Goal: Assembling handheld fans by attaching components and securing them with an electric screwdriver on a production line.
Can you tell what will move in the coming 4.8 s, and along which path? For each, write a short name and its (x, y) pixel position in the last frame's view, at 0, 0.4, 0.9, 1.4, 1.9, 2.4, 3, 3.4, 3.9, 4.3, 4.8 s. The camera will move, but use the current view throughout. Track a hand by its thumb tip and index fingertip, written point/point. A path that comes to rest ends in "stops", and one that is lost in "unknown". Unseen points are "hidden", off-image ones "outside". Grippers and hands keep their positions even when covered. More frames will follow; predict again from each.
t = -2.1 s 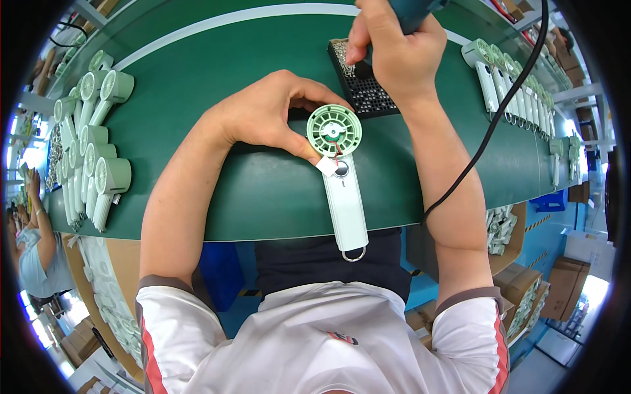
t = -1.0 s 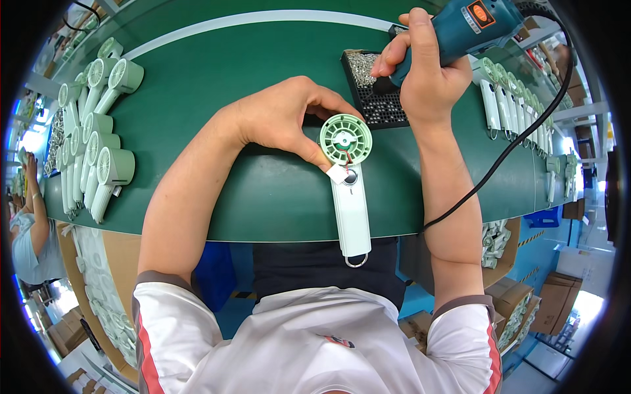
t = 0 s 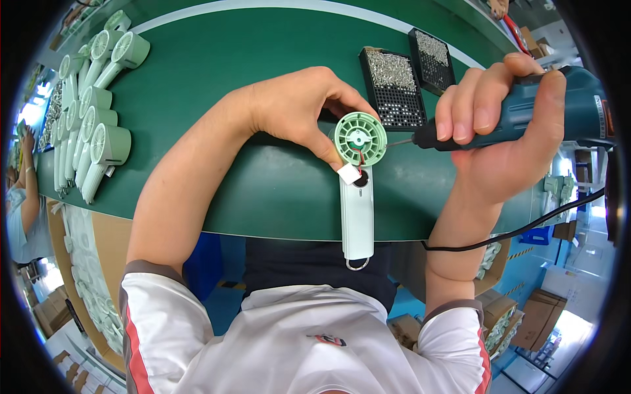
mint green handheld fan: (358, 185) (357, 185) (356, 185) (359, 186) (359, 185) (330, 165) (313, 152) (396, 142) (531, 189) (546, 203) (542, 186)
teal electric screwdriver: (513, 113) (508, 107) (476, 93) (449, 65) (508, 170) (431, 157) (430, 164) (472, 167) stops
left hand: (339, 168)/(376, 124) (338, 171)/(375, 125) (332, 169)/(366, 126) (332, 164)/(362, 126) (330, 158)/(370, 116) (316, 131)/(364, 82) (290, 114)/(349, 59) (338, 112)/(349, 57) (366, 162)/(379, 101) (370, 180)/(374, 155) (361, 186)/(360, 165)
right hand: (563, 92)/(509, 46) (542, 84)/(482, 45) (394, 87)/(405, 69) (384, 77)/(387, 79) (488, 158)/(499, 134) (447, 157)/(440, 132) (435, 166)/(451, 124) (454, 177)/(460, 144) (497, 189)/(520, 180) (536, 203)/(540, 210) (531, 185)/(537, 191)

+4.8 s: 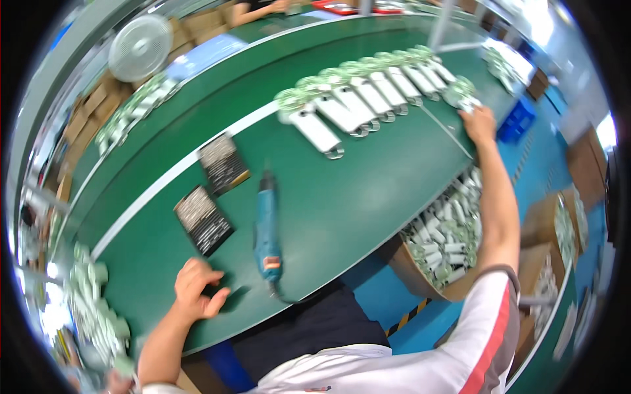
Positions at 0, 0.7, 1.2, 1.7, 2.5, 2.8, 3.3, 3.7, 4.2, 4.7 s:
mint green handheld fan: (117, 333) (117, 333) (129, 332) (148, 284) (160, 243) (172, 234) (181, 239) stops
teal electric screwdriver: (267, 227) (267, 227) (267, 227) (267, 227) (267, 227) (283, 229) (201, 169) (184, 160) (188, 163) (178, 174)
left hand: (229, 289)/(219, 278) (142, 306)/(136, 302) (138, 336)/(124, 322) (158, 274)/(154, 268) (176, 241)/(190, 242) (185, 230)/(197, 233) (200, 241)/(210, 246) stops
right hand: (461, 112)/(472, 110) (395, 148)/(387, 137) (234, 339)/(222, 345) (182, 318)/(177, 299) (280, 203)/(251, 191) (294, 212)/(266, 207) (201, 137)/(192, 112) (180, 126)/(184, 133) (179, 129)/(187, 136) (169, 147)/(180, 154)

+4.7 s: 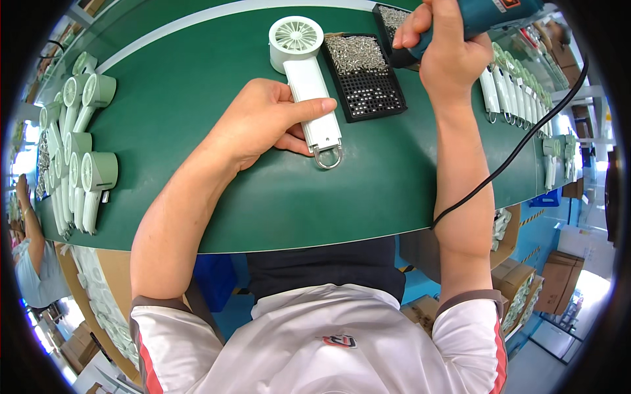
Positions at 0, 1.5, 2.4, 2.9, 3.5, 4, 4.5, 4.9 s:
mint green handheld fan: (307, 84) (306, 87) (308, 88) (303, 81) (280, 51) (258, 129) (276, 150) (303, 181)
teal electric screwdriver: (458, 25) (453, 80) (312, 115) hidden (453, 170) (456, 183) stops
left hand: (334, 104)/(319, 116) (337, 103)/(325, 116) (337, 102)/(325, 115) (329, 104)/(318, 115) (297, 94)/(267, 87) (260, 152)/(236, 137) (286, 171)/(253, 143) (317, 200)/(292, 167)
right hand: outside (516, 51)/(418, 5) (433, 40)/(387, 58) (366, 87)/(353, 75) (439, 156)/(429, 132) (447, 140)/(432, 119) (466, 135)/(440, 108) (443, 112)/(425, 90)

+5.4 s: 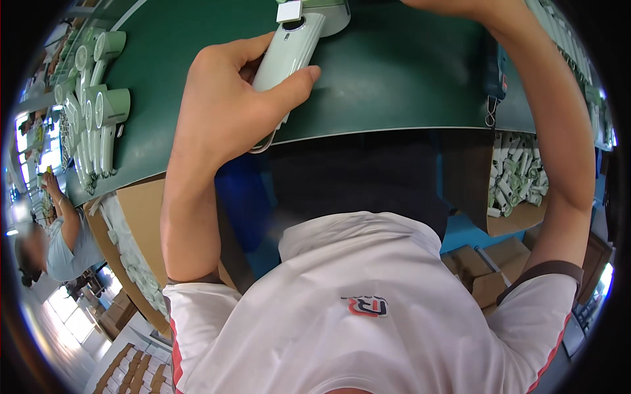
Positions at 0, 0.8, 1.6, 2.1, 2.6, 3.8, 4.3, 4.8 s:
mint green handheld fan: (294, 44) (310, 53) (309, 64) (338, 66) (386, 65) (398, 59) (385, 66) (374, 72)
left hand: (310, 76)/(288, 47) (309, 90)/(293, 50) (281, 27)/outside (311, 37)/outside (336, 48)/outside (342, 56)/(364, 7) (352, 53)/outside (337, 65)/outside
right hand: outside outside (365, 14)/outside (366, 15)/outside (422, 17)/outside (398, 17)/outside (389, 29)/outside outside

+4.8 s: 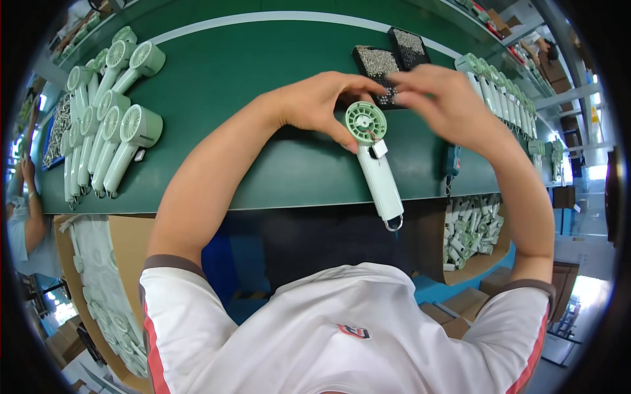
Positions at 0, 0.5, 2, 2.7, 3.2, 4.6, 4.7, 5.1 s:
teal electric screwdriver: (454, 153) (452, 142) (463, 45) (460, 44) (460, 41) (448, 51) (451, 53) (438, 42)
left hand: (351, 152)/(381, 99) (343, 149)/(371, 112) (352, 146)/(377, 113) (353, 146)/(377, 112) (354, 146)/(377, 109) (353, 147)/(376, 108) (352, 148)/(374, 110) (349, 145)/(370, 109)
right hand: (412, 100)/(403, 80) (460, 136)/(444, 116) (450, 26)/(439, 24) (445, 30)/(433, 27) (432, 33)/(426, 29) (472, 34)/(423, 13) (466, 36)/(423, 14) (427, 27)/(392, 14)

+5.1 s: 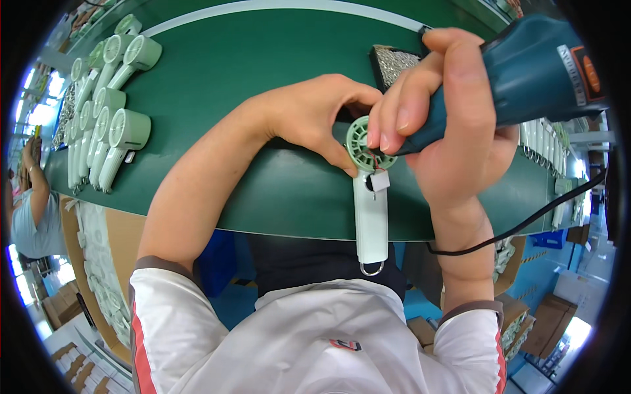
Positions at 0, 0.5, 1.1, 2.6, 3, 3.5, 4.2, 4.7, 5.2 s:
mint green handheld fan: (371, 189) (383, 195) (374, 194) stops
teal electric screwdriver: (488, 94) (459, 112) (563, 135) (501, 68) (526, 87) (513, 100) (463, 44) (553, 114) (504, 70)
left hand: (349, 177)/(383, 134) (367, 180)/(392, 138) (358, 179)/(393, 136) stops
right hand: (471, 45)/(417, 16) (403, 101)/(399, 97) (580, 121)/(549, 60) (477, 45)/(465, 39) (528, 60)/(500, 39) (530, 71)/(478, 26) (403, 35)/(391, 30) (558, 80)/(526, 35) (485, 37)/(475, 36)

